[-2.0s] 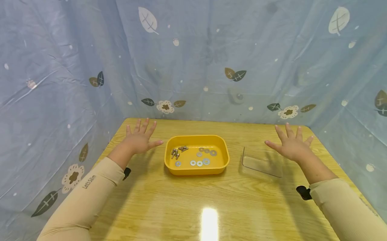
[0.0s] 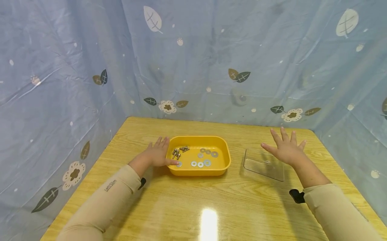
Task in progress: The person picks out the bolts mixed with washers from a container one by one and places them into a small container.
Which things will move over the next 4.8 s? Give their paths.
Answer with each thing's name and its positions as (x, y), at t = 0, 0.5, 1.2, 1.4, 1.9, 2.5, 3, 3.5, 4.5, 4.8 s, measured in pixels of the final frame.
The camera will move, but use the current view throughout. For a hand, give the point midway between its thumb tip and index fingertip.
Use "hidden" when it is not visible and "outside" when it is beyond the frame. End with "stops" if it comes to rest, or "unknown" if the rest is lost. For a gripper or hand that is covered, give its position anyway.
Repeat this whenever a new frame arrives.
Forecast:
small clear plastic container: (264, 165) (264, 165) (264, 165) (264, 165) (264, 165) (265, 165) (269, 162) (271, 159) hidden hidden
right hand: (269, 137) (270, 134) (270, 132) (269, 132) (268, 140) (282, 163) (284, 158) (283, 154) (235, 121) (217, 122)

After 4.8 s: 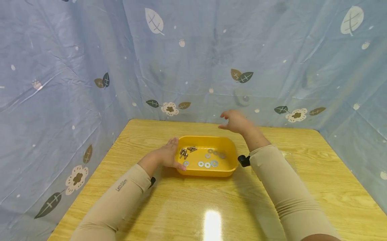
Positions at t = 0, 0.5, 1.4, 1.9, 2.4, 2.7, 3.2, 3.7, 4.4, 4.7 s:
right hand: (221, 123) (202, 132) (196, 141) (196, 142) (199, 150) (198, 153) (199, 156) (195, 157) (193, 153) (196, 154)

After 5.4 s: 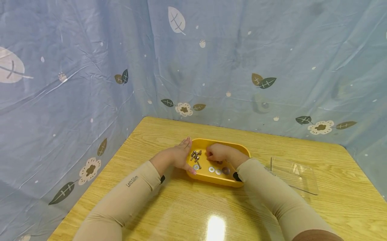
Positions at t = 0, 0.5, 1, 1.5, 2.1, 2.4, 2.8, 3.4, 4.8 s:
small silver bolt: (209, 155) (213, 158) (213, 158) (214, 154) (222, 141) (234, 135) (254, 136) (281, 142) (306, 159)
right hand: (210, 159) (213, 162) (214, 162) (215, 156) (224, 143) (235, 138) (254, 137) (283, 144) (309, 161)

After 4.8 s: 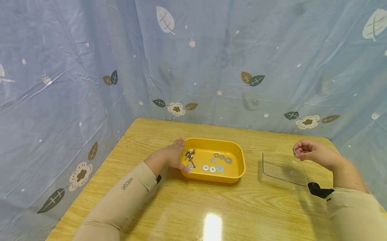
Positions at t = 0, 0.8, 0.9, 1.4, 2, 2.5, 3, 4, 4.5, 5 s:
small silver bolt: (295, 152) (292, 157) (292, 157) (292, 159) (275, 178) stops
right hand: (298, 154) (294, 159) (294, 159) (294, 160) (292, 154) (295, 151) (287, 141) (249, 134) (229, 131) (211, 134)

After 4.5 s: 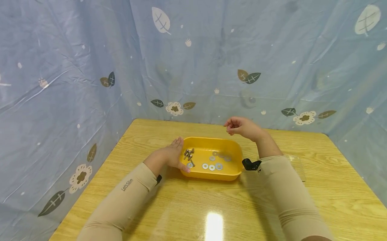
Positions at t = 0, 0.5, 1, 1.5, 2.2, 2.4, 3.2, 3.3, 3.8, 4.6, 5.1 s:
small silver bolt: (192, 151) (192, 151) (192, 151) (192, 151) (194, 151) (195, 151) (199, 155) (199, 154) (200, 154) (201, 154) (203, 145)
right hand: (227, 129) (210, 132) (200, 139) (196, 145) (197, 154) (198, 155) (200, 157) (200, 158) (202, 157) (203, 156) (204, 149)

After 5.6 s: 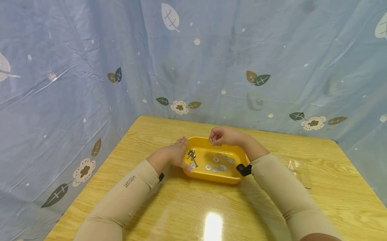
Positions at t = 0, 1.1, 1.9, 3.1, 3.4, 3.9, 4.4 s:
small silver bolt: (212, 141) (249, 132) (274, 142) (290, 149) (286, 153) (285, 155) (285, 157)
right hand: (213, 143) (251, 135) (276, 144) (292, 153) (289, 156) (288, 159) (287, 159)

